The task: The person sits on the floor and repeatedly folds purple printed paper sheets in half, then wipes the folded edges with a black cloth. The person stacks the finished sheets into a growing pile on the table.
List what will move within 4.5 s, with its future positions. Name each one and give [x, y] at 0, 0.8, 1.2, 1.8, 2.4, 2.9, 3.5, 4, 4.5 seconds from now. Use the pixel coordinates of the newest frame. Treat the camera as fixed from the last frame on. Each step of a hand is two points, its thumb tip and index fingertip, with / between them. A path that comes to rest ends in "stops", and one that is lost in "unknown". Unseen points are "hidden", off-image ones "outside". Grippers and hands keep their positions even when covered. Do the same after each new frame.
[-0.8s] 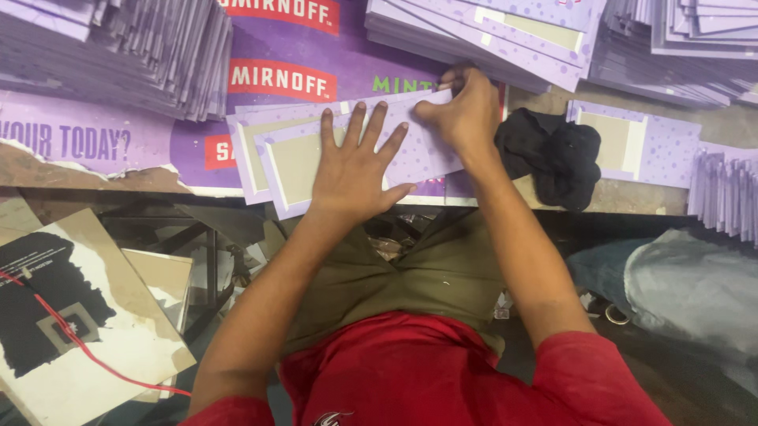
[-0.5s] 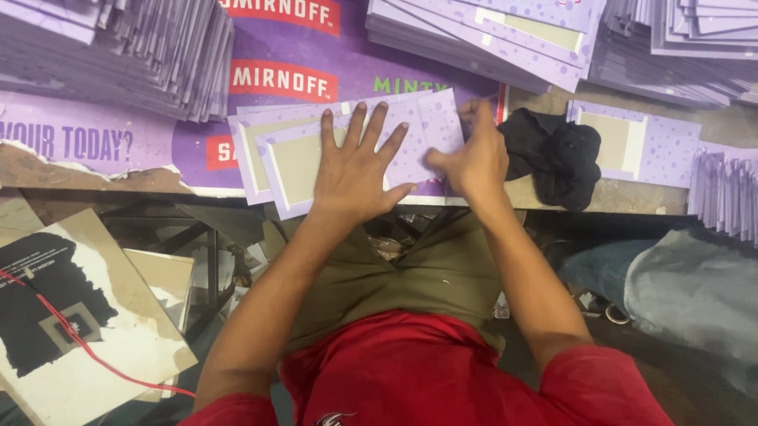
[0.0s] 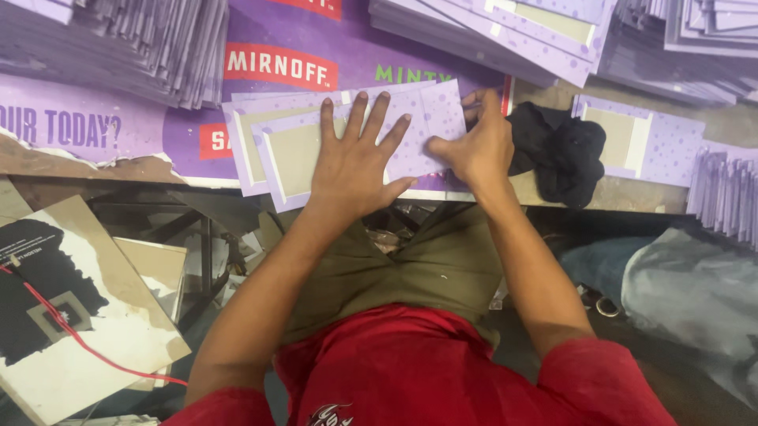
purple dotted paper sheet: [361, 146] [359, 148] [363, 145] [351, 145] [359, 138] [353, 143] [350, 141] [336, 137] [343, 136]
left hand: [409, 185]/[406, 119] [407, 185]/[401, 118] [381, 146]/[360, 107] [373, 156]/[354, 107] [385, 174]/[355, 97] [367, 106]/[337, 30] [373, 201]/[356, 146] [344, 192]/[345, 141] [352, 183]/[345, 142]
right hand: [432, 146]/[470, 107] [442, 178]/[461, 137] [453, 155]/[455, 151] [407, 162]/[413, 140] [419, 155]/[410, 167] [411, 157]/[402, 168] [403, 157]/[397, 143] [447, 133]/[453, 118] [404, 122]/[438, 113]

